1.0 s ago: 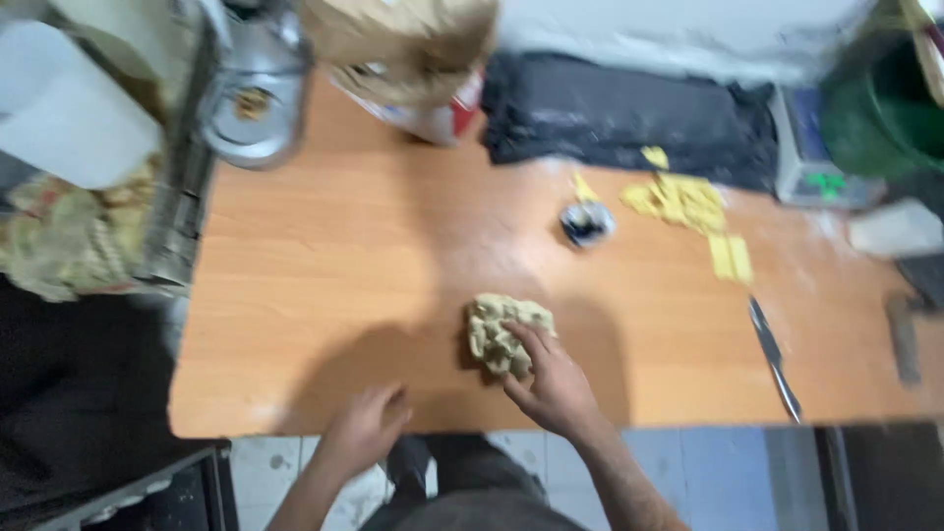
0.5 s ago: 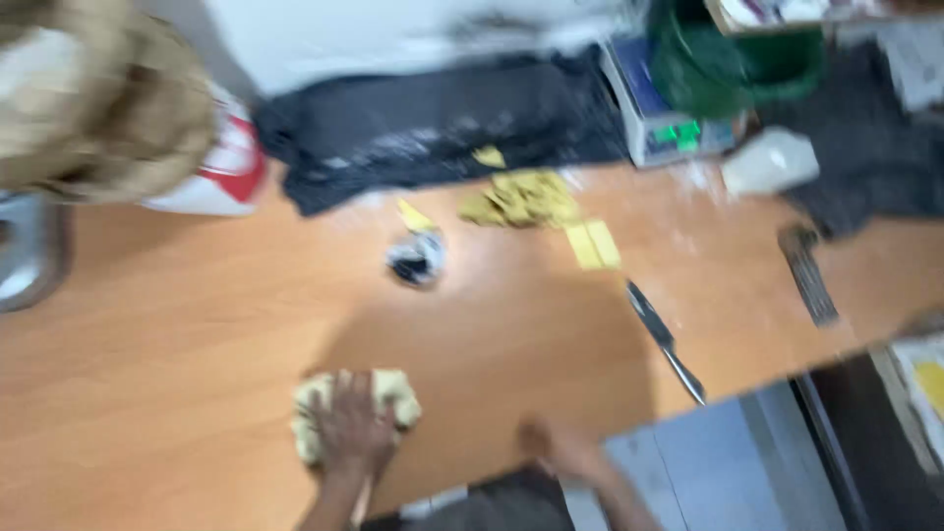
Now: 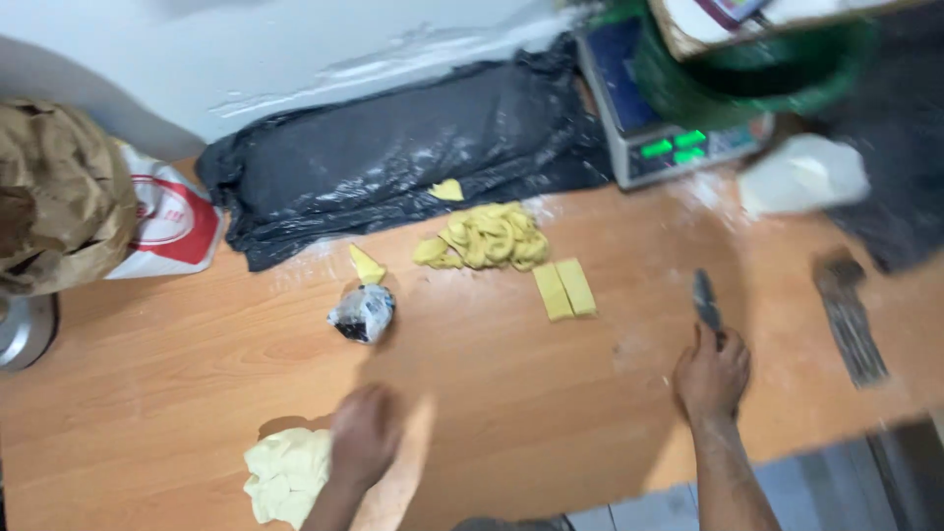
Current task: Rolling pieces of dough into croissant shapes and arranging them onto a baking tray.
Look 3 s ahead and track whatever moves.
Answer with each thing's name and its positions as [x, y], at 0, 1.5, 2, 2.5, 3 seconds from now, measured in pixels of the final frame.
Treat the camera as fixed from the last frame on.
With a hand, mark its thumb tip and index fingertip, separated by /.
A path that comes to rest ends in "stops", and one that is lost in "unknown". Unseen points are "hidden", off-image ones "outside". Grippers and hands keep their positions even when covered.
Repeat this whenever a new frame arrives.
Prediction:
pile of yellow dough scraps: [487, 237] [472, 356] [481, 351] [487, 381] [487, 407]
steel kitchen knife: [711, 322] [683, 319] stops
small yellow dough scrap: [445, 190] [440, 253] hidden hidden hidden
left hand: [392, 417]/[381, 388] [475, 396]/[468, 377] [462, 355]/[433, 323] [481, 351]/[476, 352] [465, 371]/[465, 360]
right hand: [675, 350]/[689, 322] [443, 264]/[452, 256] [560, 364]/[569, 340] [489, 353]/[493, 350] [510, 379]/[508, 363]

